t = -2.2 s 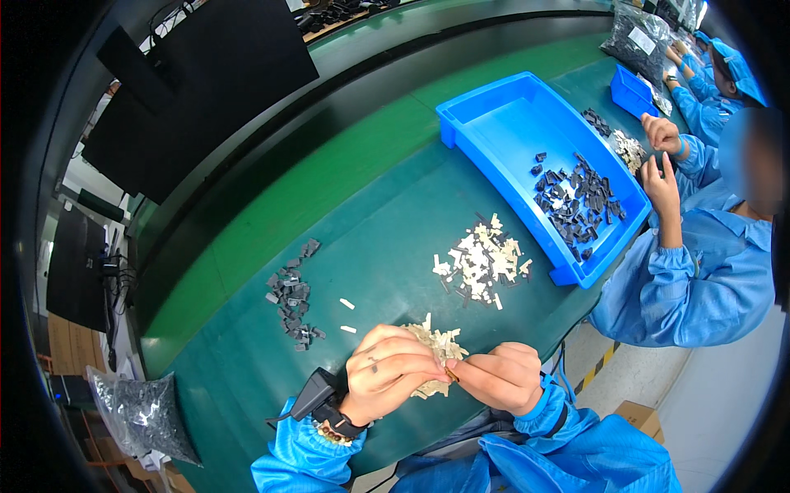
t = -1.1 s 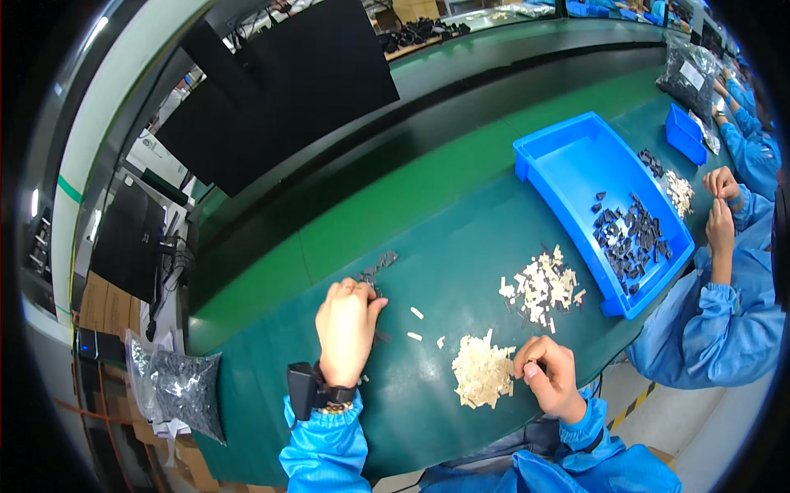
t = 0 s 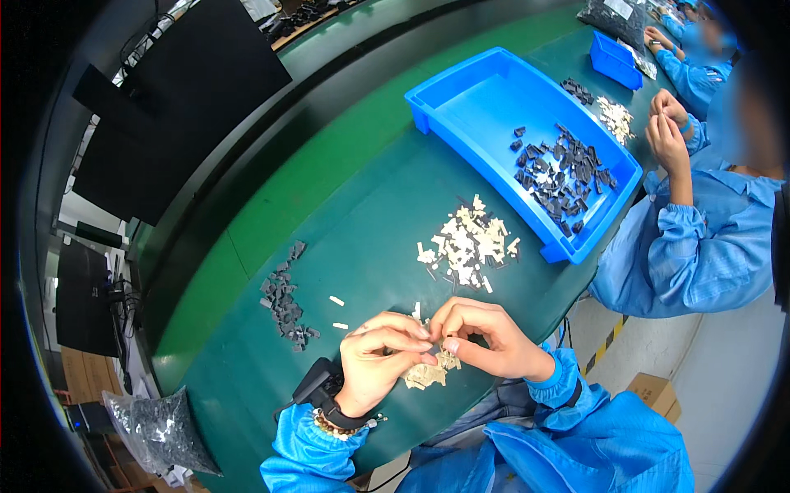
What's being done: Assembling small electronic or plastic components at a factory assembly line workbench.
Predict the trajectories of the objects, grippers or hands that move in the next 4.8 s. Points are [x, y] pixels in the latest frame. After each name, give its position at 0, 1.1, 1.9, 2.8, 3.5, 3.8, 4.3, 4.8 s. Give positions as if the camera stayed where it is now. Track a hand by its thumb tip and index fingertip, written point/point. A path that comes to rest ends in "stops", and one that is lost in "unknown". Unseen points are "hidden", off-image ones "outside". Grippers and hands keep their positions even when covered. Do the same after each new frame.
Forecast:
small black adhesive strip: [438, 343] [431, 348] [431, 350] [442, 374] [430, 356] [431, 351] [445, 346] [445, 338]
small dark plastic part: [433, 349] hidden [427, 354] [439, 378] [428, 366] [426, 360] [447, 350] [447, 341]
right hand: [446, 343]/[449, 343] [438, 353]/[441, 351] [438, 353]/[441, 351] [443, 371]/[441, 372] [444, 350]/[443, 340] [439, 360]/[437, 346] [450, 355]/[449, 343] [446, 342]/[441, 332]

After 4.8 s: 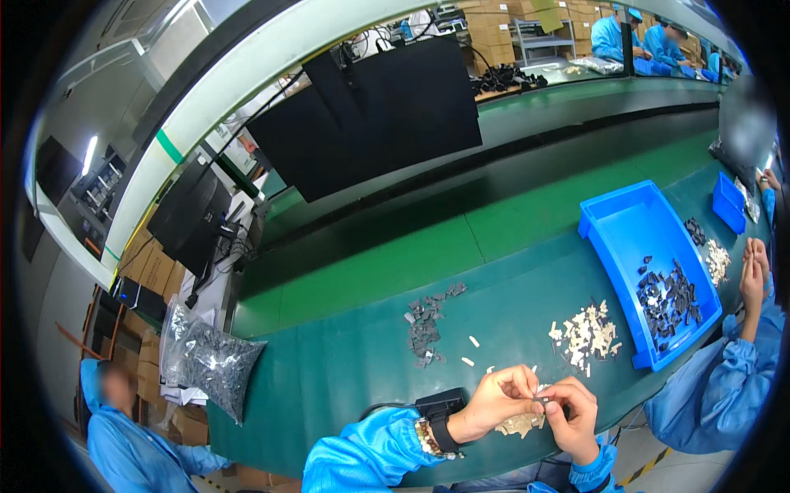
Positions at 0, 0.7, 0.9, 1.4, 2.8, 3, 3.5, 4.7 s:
left hand: [540, 407]/[523, 400] [534, 416]/[526, 403] [535, 418]/[525, 406] [532, 421]/[525, 408] [536, 420]/[529, 409] [536, 421]/[529, 410] [535, 419]/[528, 411] [528, 391]/[532, 381]
right hand: [542, 402]/[542, 394] [665, 329]/[670, 316] [618, 356]/[622, 347] [599, 348]/[605, 337] [581, 341]/[588, 326] [580, 342]/[587, 327] [578, 340]/[586, 327] [542, 388]/[549, 386]

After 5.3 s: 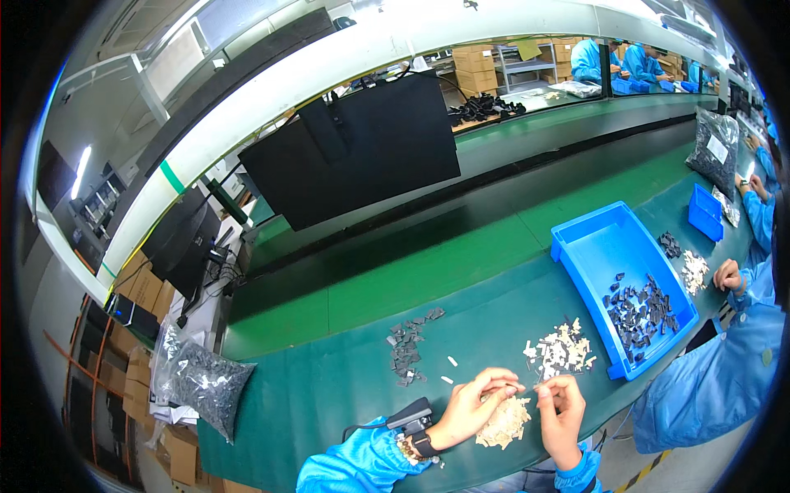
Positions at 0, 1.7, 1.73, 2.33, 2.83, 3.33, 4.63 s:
small black adhesive strip: [533, 388] hidden hidden hidden [514, 383] stops
left hand: [511, 389]/[515, 378] [494, 379]/[493, 377] [494, 378]/[493, 377] [503, 379]/[504, 374] [506, 382]/[507, 379] stops
right hand: [538, 390]/[542, 389] [507, 393]/[515, 387] [506, 393]/[514, 387] [510, 386]/[511, 378] [513, 392]/[515, 386] [517, 393]/[522, 387] [522, 390]/[516, 387]

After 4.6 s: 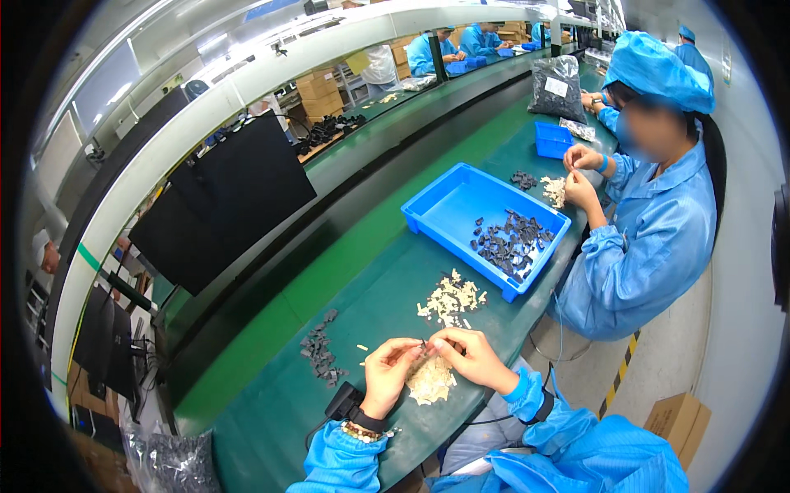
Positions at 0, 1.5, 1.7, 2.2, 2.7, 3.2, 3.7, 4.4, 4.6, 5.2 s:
small black adhesive strip: [425, 345] [437, 356] [437, 366] [441, 374] [443, 366] [456, 338] [457, 337] [449, 342] [446, 345] [442, 350]
small dark plastic part: hidden hidden hidden hidden hidden hidden hidden [349, 332] [398, 347] [429, 356]
left hand: [417, 350]/[418, 343] [432, 363]/[429, 354] [435, 371]/[429, 362] [435, 376]/[429, 371] [439, 371]/[432, 365] [398, 375]/[399, 370] [334, 364]/[326, 364] [343, 340]/[344, 336] [391, 347]/[400, 341] [412, 367]/[421, 355]
right hand: [436, 345]/[431, 346] [441, 356]/[441, 350] [440, 365]/[438, 358] [444, 370]/[440, 364] [447, 368]/[444, 360] [456, 343]/[457, 340] [455, 344]/[457, 340] [449, 348]/[452, 345] [446, 350]/[449, 347] [443, 353]/[443, 352]

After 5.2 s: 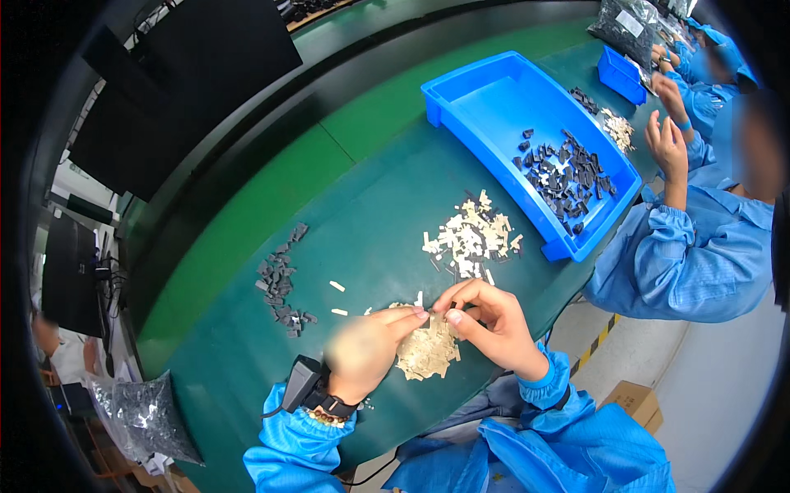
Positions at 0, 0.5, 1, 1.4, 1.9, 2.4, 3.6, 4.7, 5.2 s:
small black adhesive strip: [448, 308] [436, 320] [429, 322] [428, 323] [427, 323] [431, 329] [430, 338] hidden hidden
small dark plastic part: [428, 314] [426, 325] [424, 327] [423, 328] [423, 328] [427, 334] [427, 346] hidden hidden
left hand: [402, 323]/[419, 314] [408, 322]/[406, 325] [406, 324]/[408, 330] unknown
right hand: [449, 313]/[449, 310] [440, 325]/[442, 324] [438, 327]/[443, 326] [437, 327]/[442, 326] [437, 327]/[439, 326] [436, 334]/[442, 331] [442, 346]/[440, 335] [517, 246]/[517, 231] [478, 268]/[482, 254]

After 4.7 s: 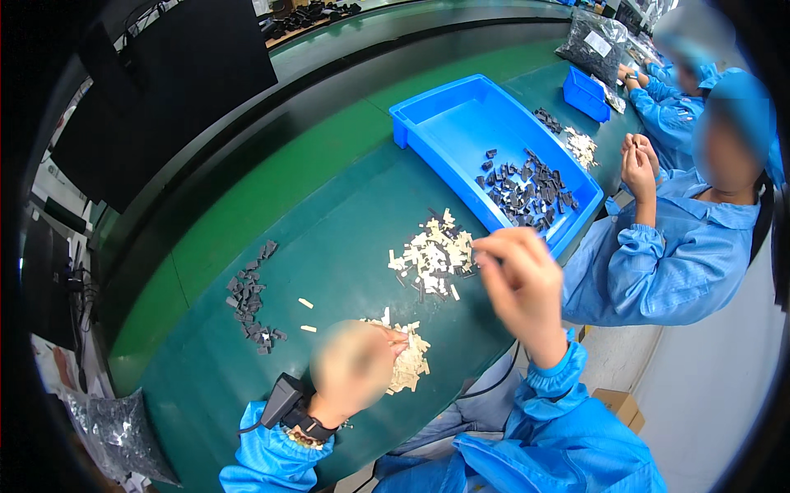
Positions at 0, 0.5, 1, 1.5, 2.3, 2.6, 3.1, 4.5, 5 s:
adhesive strip with cream backing: hidden [442, 276] [405, 343] [406, 355] stops
left hand: [397, 345]/[391, 334] [404, 349]/[398, 336] [401, 353]/[392, 329] [395, 352]/[393, 345] stops
right hand: [484, 261]/[483, 246] [446, 284]/[449, 270] [421, 341]/[421, 334] [407, 362]/[410, 349] [408, 357]/[403, 343] [403, 357]/[401, 343] [405, 359]/[403, 344] [410, 354]/[415, 340] [405, 356]/[412, 344]

